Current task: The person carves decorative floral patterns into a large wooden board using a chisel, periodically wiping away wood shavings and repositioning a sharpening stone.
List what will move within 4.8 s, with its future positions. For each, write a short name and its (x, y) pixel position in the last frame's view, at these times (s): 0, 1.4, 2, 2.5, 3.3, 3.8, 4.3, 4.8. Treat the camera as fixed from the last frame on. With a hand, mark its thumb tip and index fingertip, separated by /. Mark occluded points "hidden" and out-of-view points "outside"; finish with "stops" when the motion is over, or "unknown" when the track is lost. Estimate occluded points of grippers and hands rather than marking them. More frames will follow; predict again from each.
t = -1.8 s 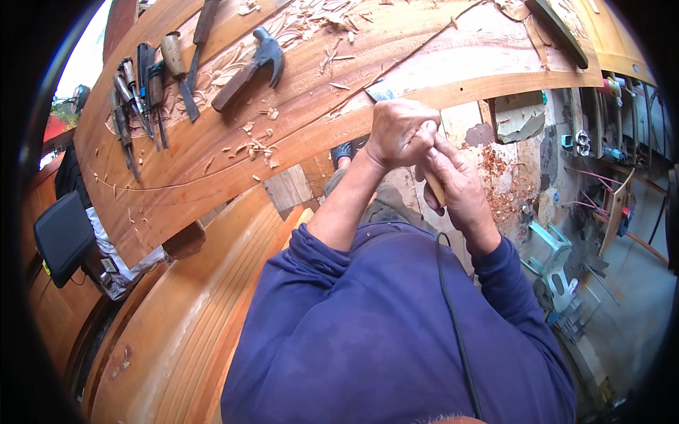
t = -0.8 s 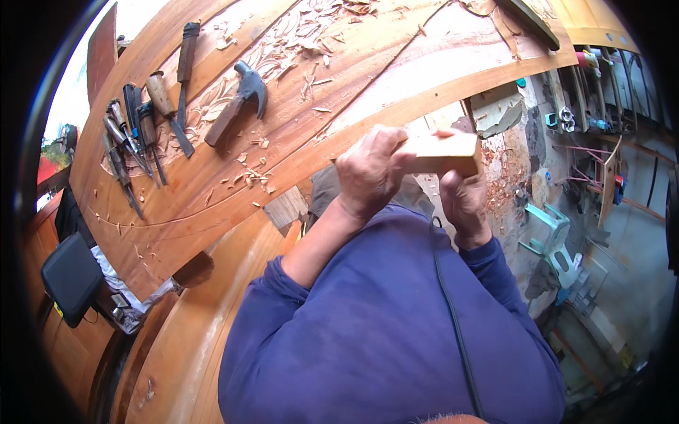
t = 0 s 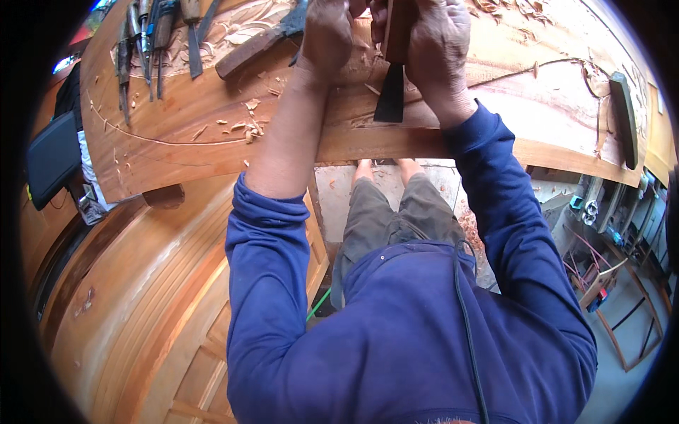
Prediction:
wide flat chisel with a block wooden handle: (397, 45) (417, 50) (410, 44) (444, 37) (433, 60) (447, 47) (485, 48) (455, 55)

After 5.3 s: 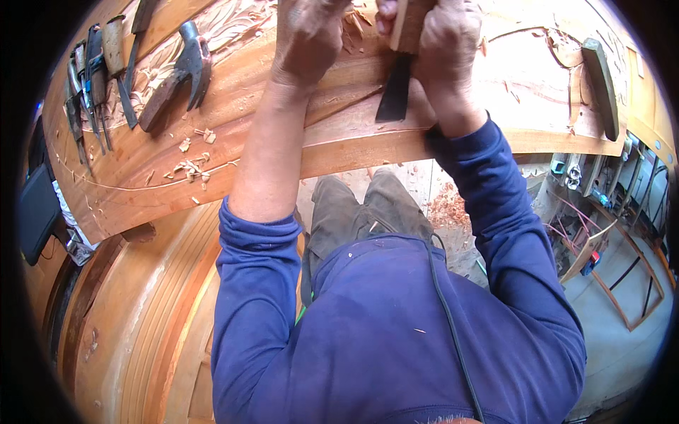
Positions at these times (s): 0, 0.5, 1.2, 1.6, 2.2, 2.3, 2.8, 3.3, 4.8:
wide flat chisel with a block wooden handle: (405, 37) (378, 52) (404, 55) (466, 46) (420, 55) (419, 54) (464, 55) (439, 50) (496, 66)
left hand: outside outside outside outside outside outside outside outside (505, 10)/outside
right hand: outside outside outside outside outside outside outside outside (555, 19)/outside

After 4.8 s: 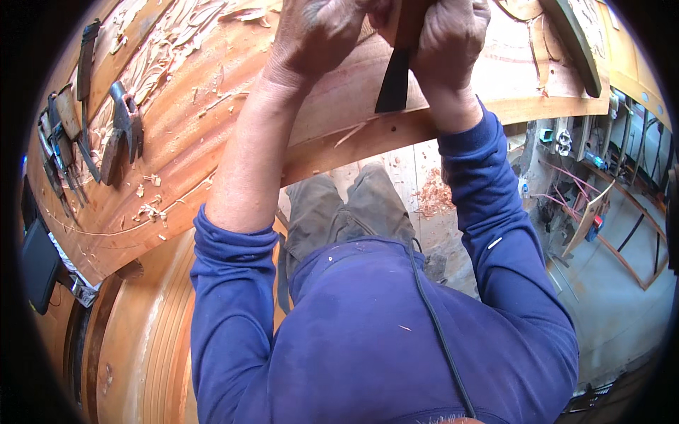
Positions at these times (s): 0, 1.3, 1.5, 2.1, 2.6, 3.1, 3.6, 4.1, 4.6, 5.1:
wide flat chisel with a block wooden handle: (406, 34) (391, 32) (412, 39) (410, 21) (586, 120) (549, 46) (537, 40) (534, 43) (538, 42) (531, 35)
left hand: outside outside outside outside (437, 26)/outside (355, 85)/(357, 84) outside unknown
right hand: outside outside outside outside (632, 128)/(612, 96) (598, 41)/(568, 24) (582, 22)/(557, 6) (574, 10)/outside (588, 18)/outside (570, 3)/outside

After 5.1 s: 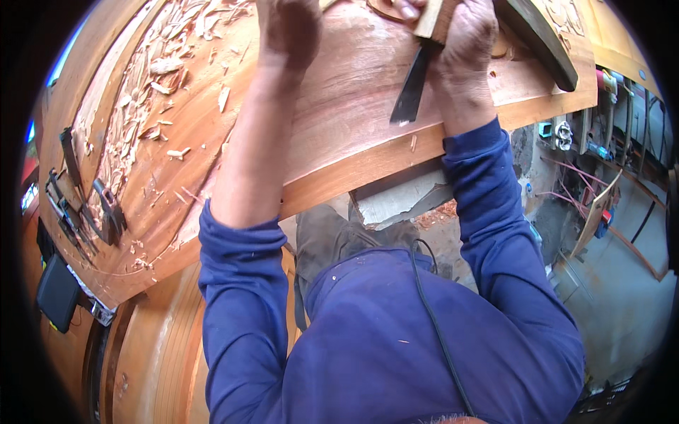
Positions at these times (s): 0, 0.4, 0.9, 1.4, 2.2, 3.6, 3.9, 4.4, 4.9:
wide flat chisel with a block wooden handle: (430, 37) (398, 45) (340, 72) (522, 118) (339, 175) (228, 57) (194, 99) (241, 95) (502, 101)
left hand: outside outside outside (259, 209)/(252, 181) (367, 184)/(368, 160) (262, 193)/(231, 154) (245, 188)/(211, 161) (238, 188)/(206, 166) (293, 118)/(254, 86)
right hand: outside outside outside (567, 148)/(589, 129) (358, 198)/(354, 163) unknown

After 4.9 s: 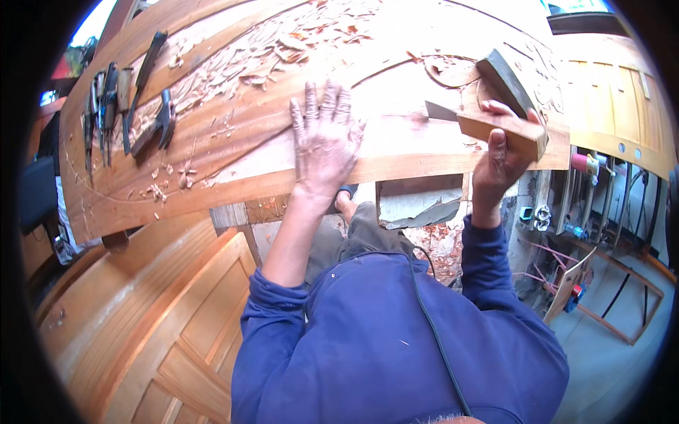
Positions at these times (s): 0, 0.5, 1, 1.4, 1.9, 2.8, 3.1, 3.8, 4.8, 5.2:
wide flat chisel with a block wooden handle: (488, 127) (468, 166) (413, 196) (409, 198) (445, 151) (285, 160) (292, 166) (437, 199) (445, 191) (469, 186)
left hand: (358, 121)/(342, 90) (425, 173)/(424, 152) (449, 218)/(440, 206) (445, 207)/(437, 200) (481, 150)/(463, 149) (310, 134)/(297, 142) (322, 148)/(320, 145) (428, 177)/(449, 166) (475, 195)/(459, 191) (446, 190)/(476, 172)
right hand: (500, 131)/(526, 108) (483, 197)/(490, 179) (424, 225)/(413, 211) (414, 219)/(409, 205) (458, 168)/(451, 155) (382, 194)/(379, 174) (313, 199)/(324, 165) (420, 225)/(439, 202) (452, 208)/(446, 197) (456, 206)/(464, 188)

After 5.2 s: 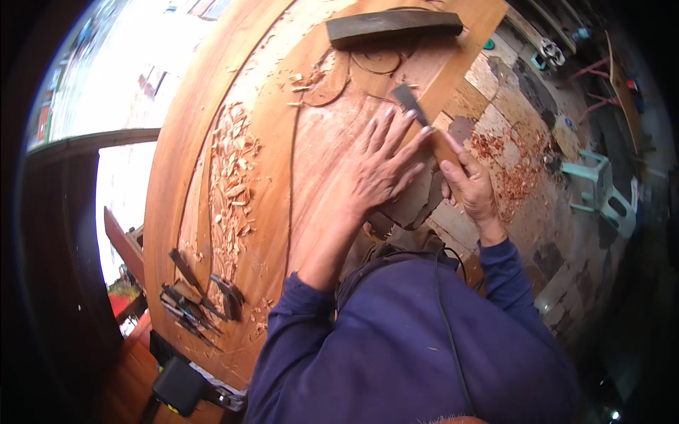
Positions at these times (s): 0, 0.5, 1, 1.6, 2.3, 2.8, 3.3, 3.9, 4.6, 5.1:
wide flat chisel with a block wooden handle: (435, 140) (412, 103) (344, 114) (366, 201) (343, 288) (427, 280) (412, 316) (288, 241) (244, 230) (244, 230)
right hand: (439, 170)/(435, 143) (425, 123)/(416, 98) (365, 120)/(354, 87) (390, 198)/(373, 169) (374, 294)/(364, 269) (439, 289)/(439, 261) (425, 296)/(414, 286) (453, 249)/(446, 235) (483, 150)/(473, 139) (456, 40)/(449, 19)

